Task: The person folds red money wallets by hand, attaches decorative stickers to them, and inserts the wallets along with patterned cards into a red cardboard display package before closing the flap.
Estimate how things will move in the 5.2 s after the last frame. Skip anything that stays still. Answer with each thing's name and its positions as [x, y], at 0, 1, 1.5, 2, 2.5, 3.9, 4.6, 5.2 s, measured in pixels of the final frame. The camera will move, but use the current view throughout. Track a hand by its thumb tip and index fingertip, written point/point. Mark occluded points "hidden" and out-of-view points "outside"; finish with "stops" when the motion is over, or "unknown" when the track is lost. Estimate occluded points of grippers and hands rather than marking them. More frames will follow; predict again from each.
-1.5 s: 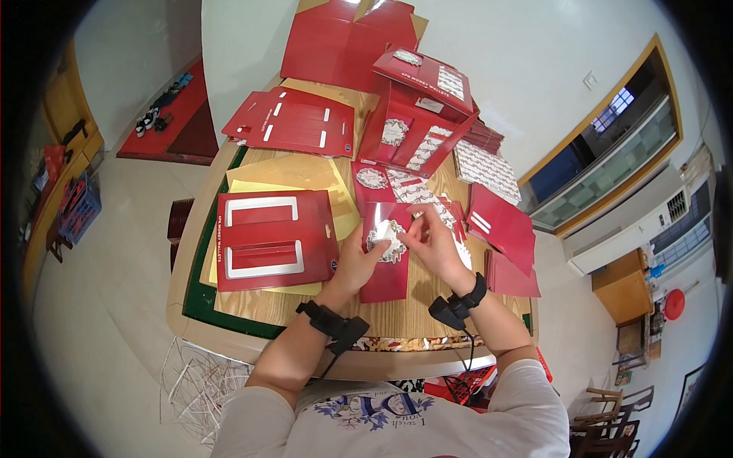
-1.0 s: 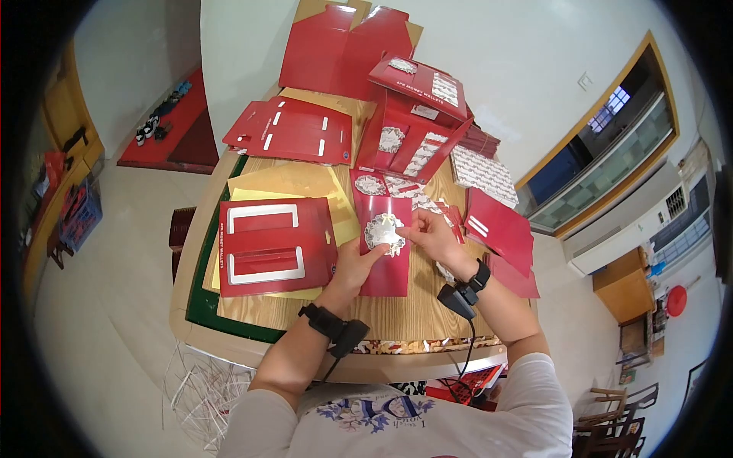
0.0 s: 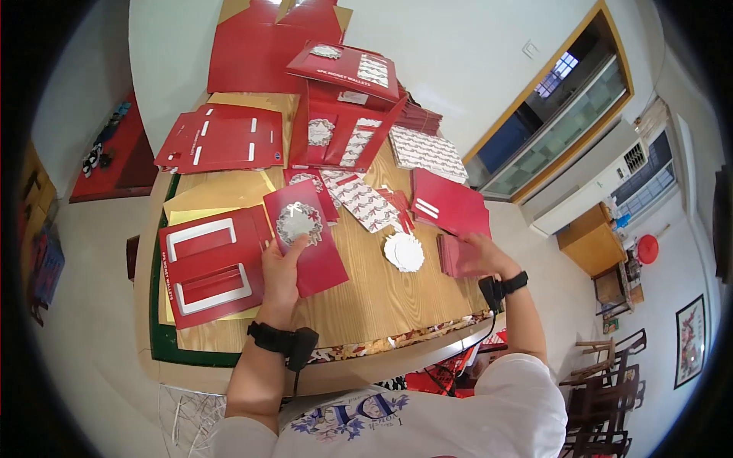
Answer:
red money wallet with wreath sticker: [306, 238] [326, 245] [360, 272] [339, 256] [340, 257] [260, 221] [280, 226] [346, 257]
red money wallet with wreath sticker: [316, 191] [316, 191] [316, 191] [316, 191] [316, 191] [298, 182] [295, 170] hidden
plain red envelope: [462, 255] [470, 256] [439, 271] [377, 250] [379, 254] hidden hidden hidden
plain red envelope: hidden hidden [484, 263] [484, 263] [476, 267] [261, 193] [292, 207] hidden
left hand: [305, 236]/[303, 226] [325, 245]/[325, 230] [358, 277]/[362, 259] [342, 257]/[333, 225] [341, 261]/[344, 246] [251, 223]/[247, 201] [276, 231]/[271, 209] [347, 269]/[336, 235]
right hand: [462, 265]/[461, 237] [468, 281]/[464, 260] [453, 257]/[447, 249] [464, 274]/[462, 254] [470, 285]/[466, 269] [287, 198]/[305, 176] [317, 175]/[305, 155] [352, 266]/[360, 237]

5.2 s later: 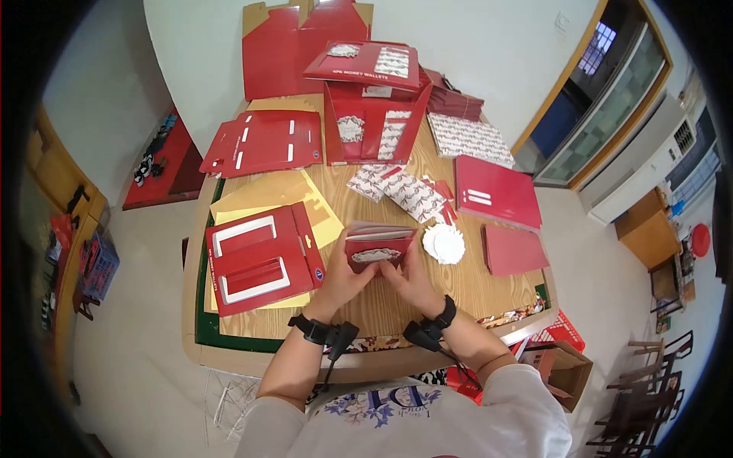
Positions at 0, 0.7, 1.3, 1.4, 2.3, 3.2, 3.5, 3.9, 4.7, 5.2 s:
red money wallet with wreath sticker: [377, 250] [373, 252] [376, 242] [372, 246] [382, 243] [394, 235] [384, 249] [392, 236] [393, 229] [397, 230]
red cardboard display package with two windows: [262, 256] [262, 256] [262, 256] [262, 256] [262, 256] [262, 256] [262, 256] [262, 256] [262, 256] [277, 278]
left hand: [377, 262]/[366, 229] [379, 258]/[376, 242] [366, 244]/[372, 232] [358, 242]/[362, 226] [384, 255]/[358, 218] [370, 247]/[369, 231] [361, 251]/[364, 238] [359, 245]/[364, 254] [318, 264]/[308, 253] [268, 278]/[271, 258]
right hand: [383, 258]/[390, 230] [382, 269]/[382, 237] [383, 259]/[384, 229] [378, 265]/[380, 234] [381, 267]/[391, 230] [422, 232]/[418, 214] [416, 239]/[414, 220] [416, 235]/[415, 219] [426, 233]/[425, 217] [426, 232]/[423, 218]

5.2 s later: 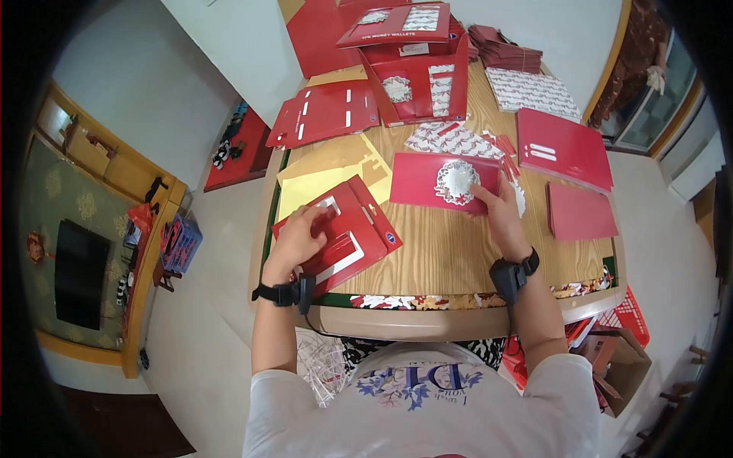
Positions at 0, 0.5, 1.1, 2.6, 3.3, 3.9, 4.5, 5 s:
red money wallet with wreath sticker: [444, 183] [473, 192] [494, 250] [475, 265] [473, 265] [469, 264] stops
red cardboard display package with two windows: [337, 236] [376, 254] [399, 273] [398, 292] [398, 291] [396, 289] [395, 290] [391, 294]
left hand: [322, 234]/[325, 215] [364, 279]/[360, 251] [386, 292]/[393, 264] [386, 307]/[403, 285] [385, 305]/[402, 284] [384, 305]/[400, 284] [385, 307]/[400, 285] [399, 313]/[407, 289]
right hand: [474, 185]/[473, 171] [505, 188]/[505, 164] [523, 246]/[522, 230] [498, 262]/[496, 247] [496, 260]/[495, 244] [492, 259]/[492, 245] [492, 260]/[492, 245] [483, 269]/[483, 253]

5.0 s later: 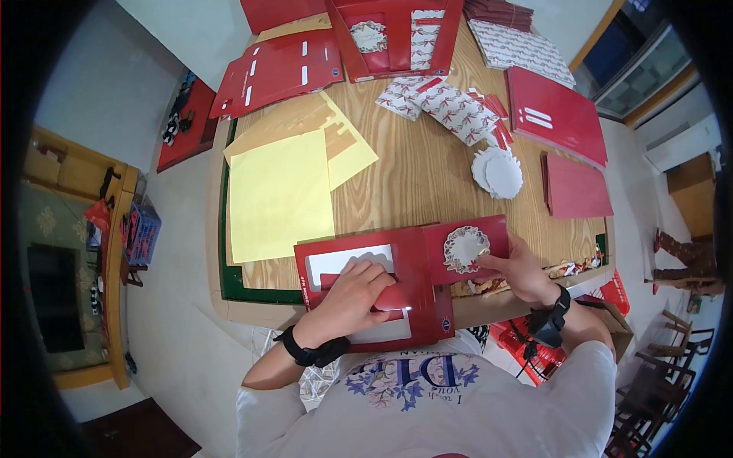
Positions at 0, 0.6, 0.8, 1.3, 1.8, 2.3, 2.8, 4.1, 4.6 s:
red money wallet with wreath sticker: [457, 251] [458, 248] [453, 246] [452, 248] [448, 247] [436, 250] [427, 254] [432, 259] [438, 253]
red cardboard display package with two windows: [374, 290] [377, 285] [373, 286] [373, 288] [370, 290] [370, 290] [353, 288] [360, 289] [363, 288]
left hand: [386, 311]/[393, 283] [378, 308]/[383, 279] [368, 308]/[375, 281] [380, 291]/[379, 269] [393, 305]/[391, 272] [381, 311]/[387, 280] [361, 310]/[370, 294] [368, 310]/[371, 286] [370, 311]/[372, 283]
right hand: [480, 257]/[477, 236] [479, 254]/[478, 233] [476, 252]/[475, 231] [475, 253]/[474, 230] [471, 259]/[484, 211] [453, 281]/[434, 246] [441, 285]/[424, 248] [458, 283]/[423, 245] [476, 246]/[478, 196]

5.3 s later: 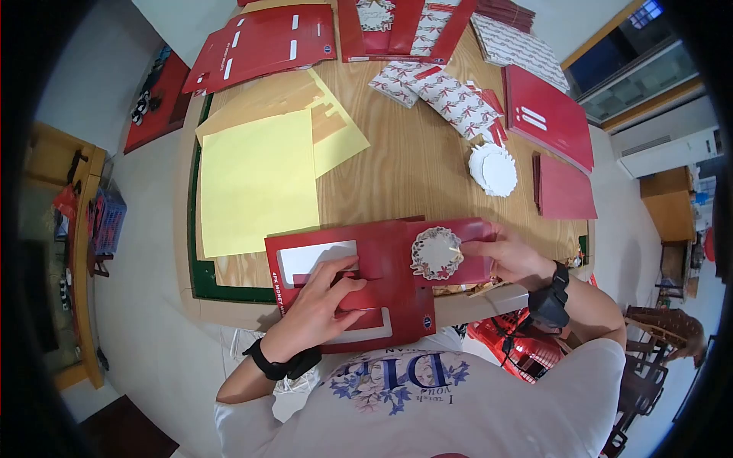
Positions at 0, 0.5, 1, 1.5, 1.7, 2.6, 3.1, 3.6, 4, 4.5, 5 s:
red money wallet with wreath sticker: [435, 253] [433, 261] [426, 255] [424, 250] [420, 247] [413, 245] [408, 245] [358, 251] [359, 260] [353, 257] [360, 261]
red cardboard display package with two windows: [352, 289] [353, 293] [353, 292] [354, 289] [355, 288] [355, 288] [352, 286] [363, 280] [365, 282] [356, 272] [369, 271]
left hand: [359, 311]/[362, 286] [361, 315]/[366, 290] [343, 316]/[352, 284] [345, 314]/[352, 285] [347, 314]/[352, 285] [343, 313]/[346, 283] [345, 316]/[339, 274] [335, 308]/[299, 249] [297, 274]/[267, 234] [278, 261]/[258, 231] [280, 263]/[259, 230]
right hand: [465, 247]/[452, 232] [455, 252]/[437, 233] [447, 241]/[435, 225] [444, 237]/[438, 222] [440, 233]/[444, 207] [438, 272]/[416, 253] [459, 265]/[432, 217] [443, 246]/[439, 198] [436, 245]/[435, 215] [455, 241]/[460, 218] [453, 235]/[455, 218]

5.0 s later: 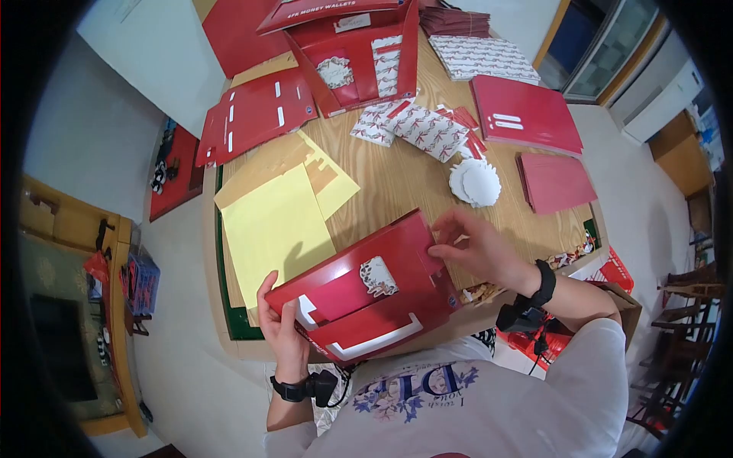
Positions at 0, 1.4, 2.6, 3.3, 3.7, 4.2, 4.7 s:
red money wallet with wreath sticker: [356, 286] [348, 296] [348, 283] [351, 275] [342, 261] hidden hidden
red cardboard display package with two windows: [366, 294] [369, 299] [358, 293] [370, 286] [359, 272] [426, 290] [421, 299]
left hand: [294, 297]/[275, 273] [290, 307]/[268, 278] [305, 316]/[262, 264] [313, 290]/[285, 258] [319, 293]/[279, 258] [360, 360]/[282, 339] [366, 356]/[357, 335]
right hand: [435, 251]/[436, 235] [425, 270]/[412, 259] [419, 261]/[397, 239] [424, 257]/[408, 249] [429, 231]/[418, 229] [470, 324]/[441, 307] [459, 334]/[433, 317]

